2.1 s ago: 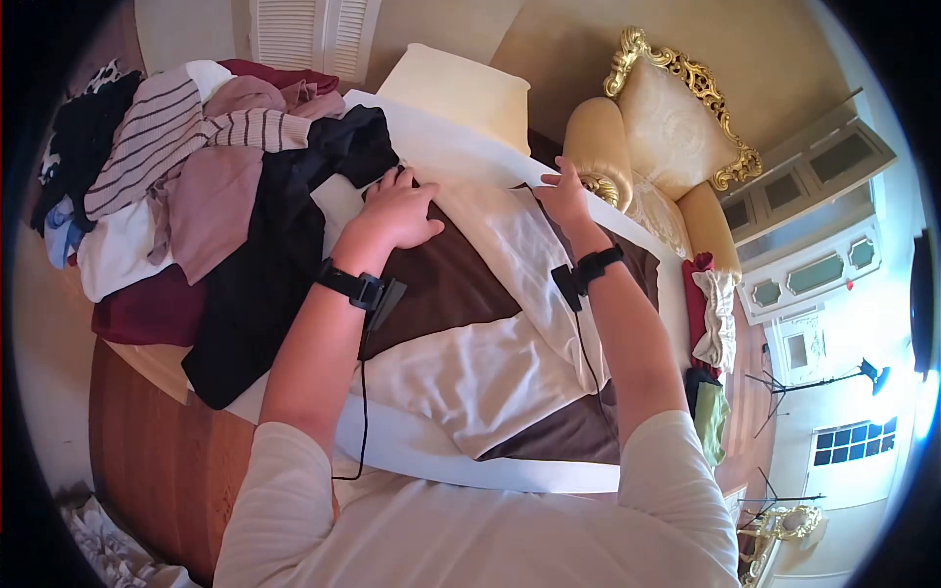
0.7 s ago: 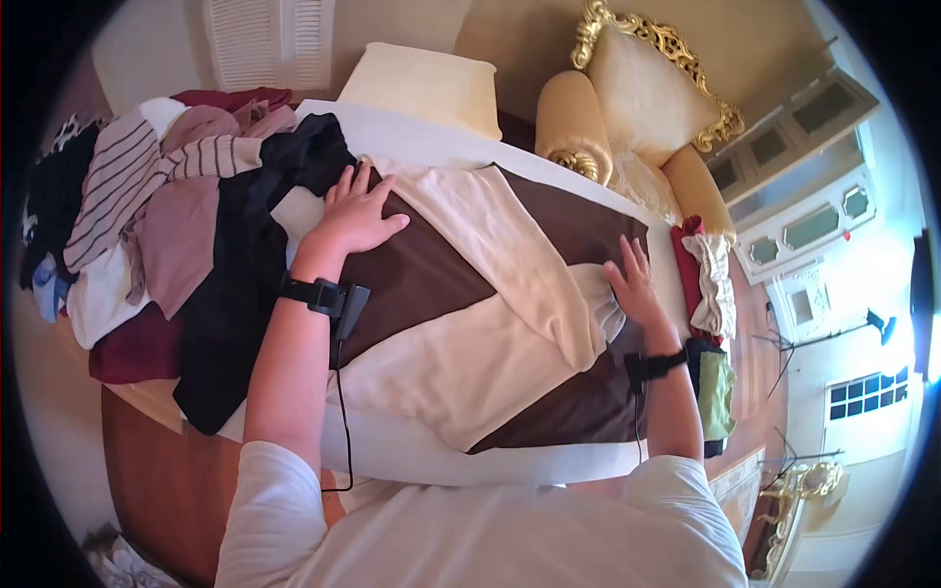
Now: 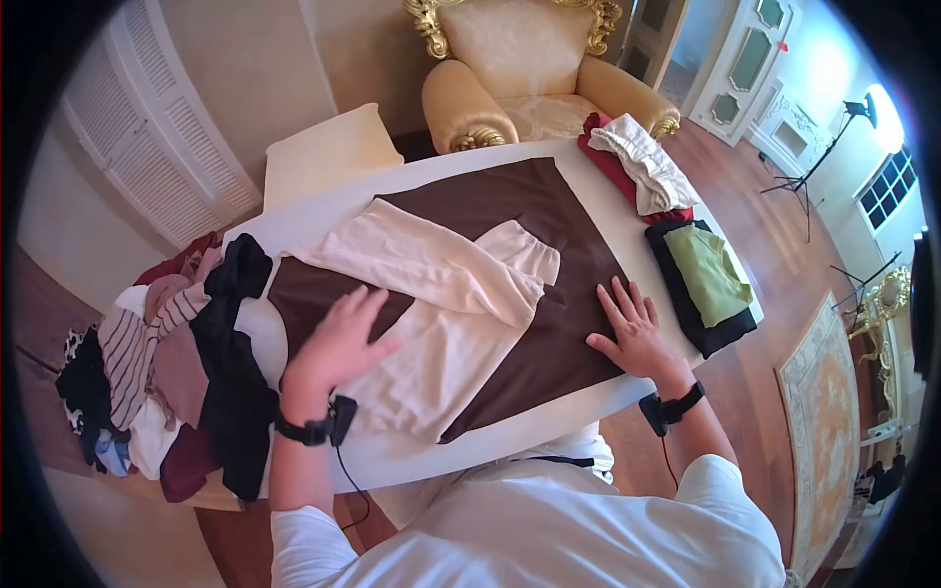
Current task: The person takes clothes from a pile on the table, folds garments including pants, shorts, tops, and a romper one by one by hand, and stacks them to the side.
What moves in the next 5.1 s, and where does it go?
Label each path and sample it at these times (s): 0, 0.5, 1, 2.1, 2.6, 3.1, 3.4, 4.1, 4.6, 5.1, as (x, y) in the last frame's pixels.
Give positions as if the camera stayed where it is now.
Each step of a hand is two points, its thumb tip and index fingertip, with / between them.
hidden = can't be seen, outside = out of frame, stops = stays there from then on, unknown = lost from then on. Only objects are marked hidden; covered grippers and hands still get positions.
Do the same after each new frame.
left hand: (395, 344)/(377, 292) (379, 420)/(328, 370) (377, 428)/(324, 383) unknown

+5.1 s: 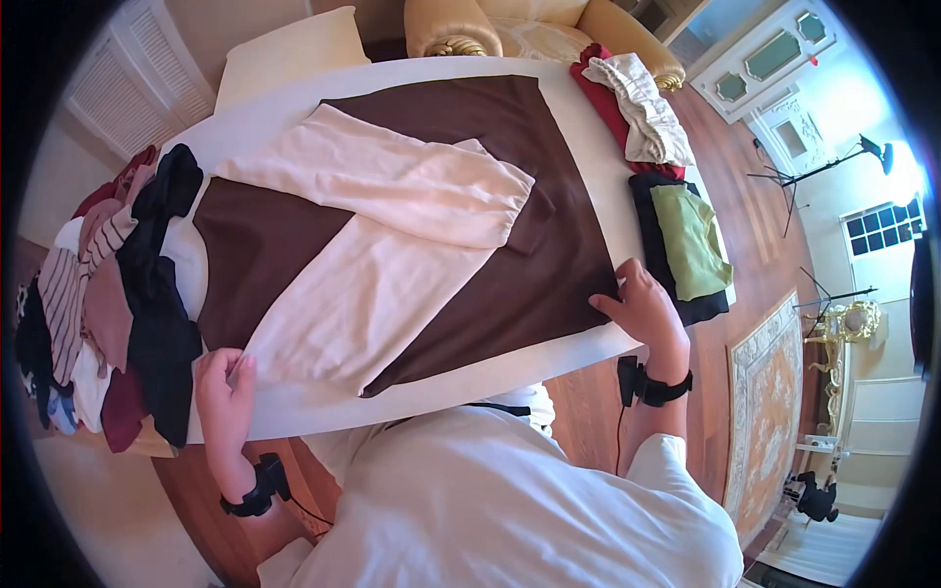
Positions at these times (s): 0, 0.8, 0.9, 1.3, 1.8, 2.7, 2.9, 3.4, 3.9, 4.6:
left hand: (245, 362)/(236, 354) (260, 376)/(242, 362) stops
right hand: (599, 299)/(622, 281) (602, 256)/(611, 244) (598, 222)/(607, 208) (547, 175)/(559, 174) (553, 169)/(567, 157) (601, 265)/(602, 253) (610, 248)/(612, 252) (598, 241)/(599, 229) (592, 207)/(587, 193) (579, 174)/(588, 165)

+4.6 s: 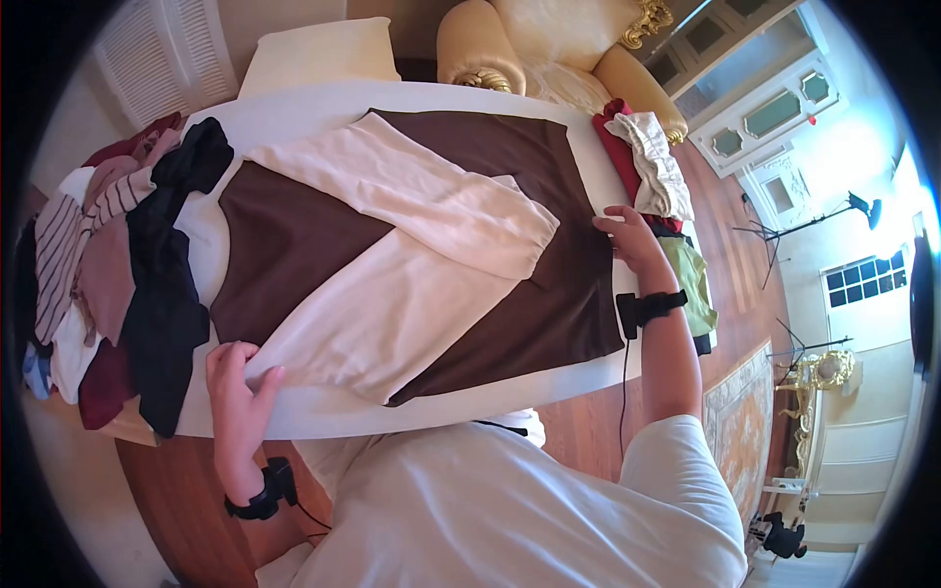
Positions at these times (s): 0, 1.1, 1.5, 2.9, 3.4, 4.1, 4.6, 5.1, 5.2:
brown top with cream sleeves: (431, 245) (433, 250) (413, 249) (403, 257) (413, 251) (433, 253) (428, 253) (421, 252) (420, 251)
left hand: (273, 374)/(253, 356) (272, 378)/(252, 356) (253, 368)/(236, 347) (251, 391)/(252, 373) (253, 392)/(249, 374) (256, 388)/(259, 361) stops
right hand: (595, 219)/(601, 212) (606, 293)/(624, 264) (604, 332)/(634, 275) (626, 337)/(623, 336) (627, 352)/(628, 326) (625, 338)/(623, 325) (627, 334)/(624, 323) (628, 311)/(626, 298) (625, 317)/(622, 305)

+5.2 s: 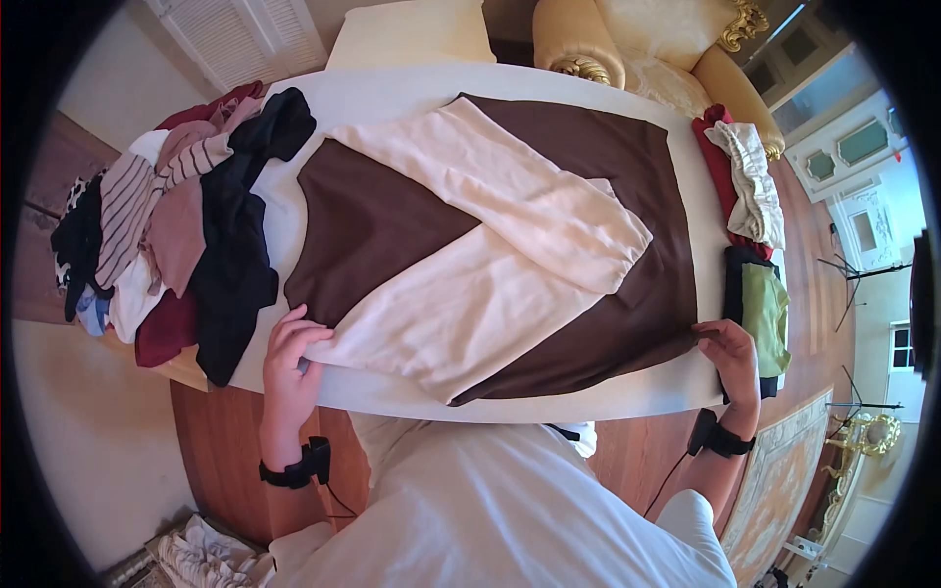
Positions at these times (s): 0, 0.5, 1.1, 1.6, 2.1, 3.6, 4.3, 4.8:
brown top with cream sleeves: (503, 244) (504, 244) (514, 243) (512, 243) (509, 209) (491, 229) stops
left hand: (312, 358)/(326, 335) (331, 356)/(352, 336) (331, 356)/(350, 339) (331, 349)/(344, 334) (329, 248)/(334, 247) (320, 290)/(325, 270) (312, 295)/(307, 274) (313, 300)/(312, 278)
right hand: (701, 344)/(700, 330) (703, 346)/(701, 332) (697, 345)/(698, 338) (704, 339)/(705, 333) (704, 262)/(701, 255) (698, 289)/(704, 256) (698, 281)/(706, 259) (702, 276)/(715, 248)

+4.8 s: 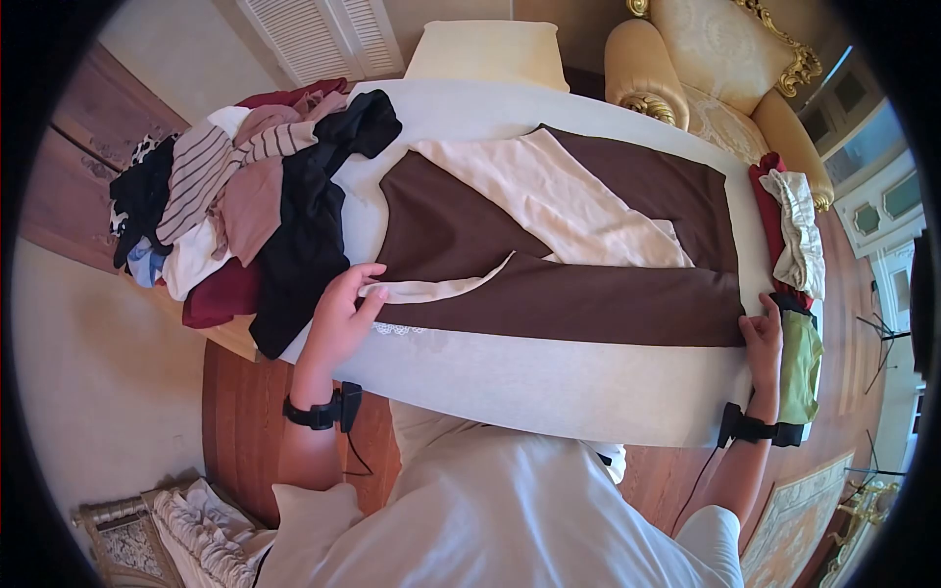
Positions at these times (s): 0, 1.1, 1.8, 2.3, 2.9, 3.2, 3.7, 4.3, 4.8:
brown top with cream sleeves: (559, 257) (570, 242) (570, 242) (564, 240) (606, 266) (602, 260) (598, 264) (574, 260) (576, 261)
left hand: (384, 291)/(385, 271) (392, 301)/(382, 257) (427, 179)/(417, 146) (521, 147)/(517, 121) (520, 218)/(541, 211) (515, 214)/(532, 206) (486, 212)/(502, 203) (394, 286)/(392, 266) (392, 290)/(390, 270)
right hand: (745, 319)/(760, 294) (708, 328)/(734, 282) (709, 225)/(714, 194) (705, 183)/(699, 159) (742, 275)/(736, 265) (747, 272)/(740, 259) (745, 288)/(734, 266) (725, 287)/(722, 271) (731, 299)/(733, 285)

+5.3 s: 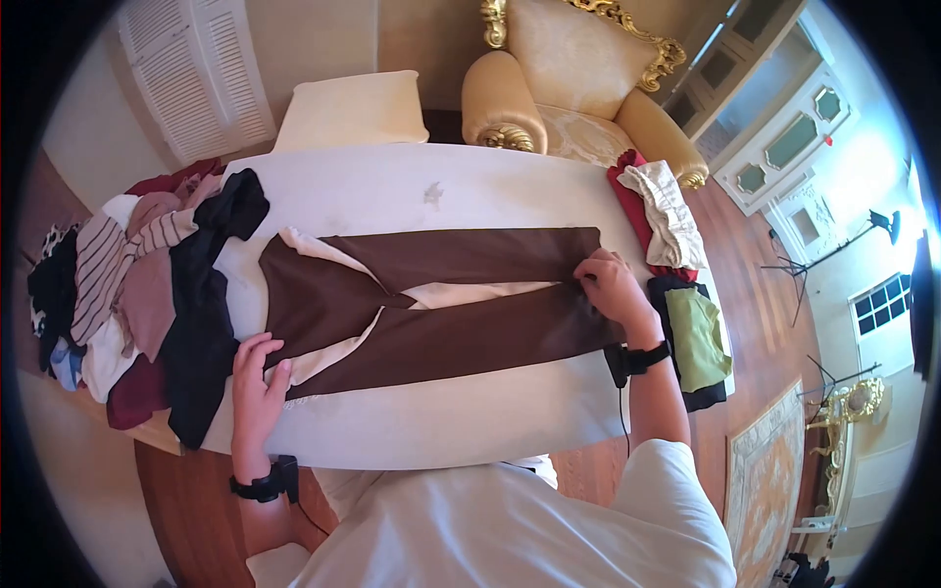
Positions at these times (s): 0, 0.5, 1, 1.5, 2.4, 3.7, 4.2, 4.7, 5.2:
left hand: (282, 365)/(277, 347) (279, 360)/(275, 345) (266, 270)/(266, 247) (284, 254)/(292, 248) (275, 272)/(280, 268) (264, 255)/(268, 248) (264, 267)/(277, 256) (268, 252)/(267, 251) (272, 249)/(263, 252)
right hand: (586, 282)/(578, 272) (515, 281)/(507, 269) (473, 273)/(465, 268) (483, 272)/(470, 273) (473, 288)/(468, 279) (469, 303)/(465, 291) stops

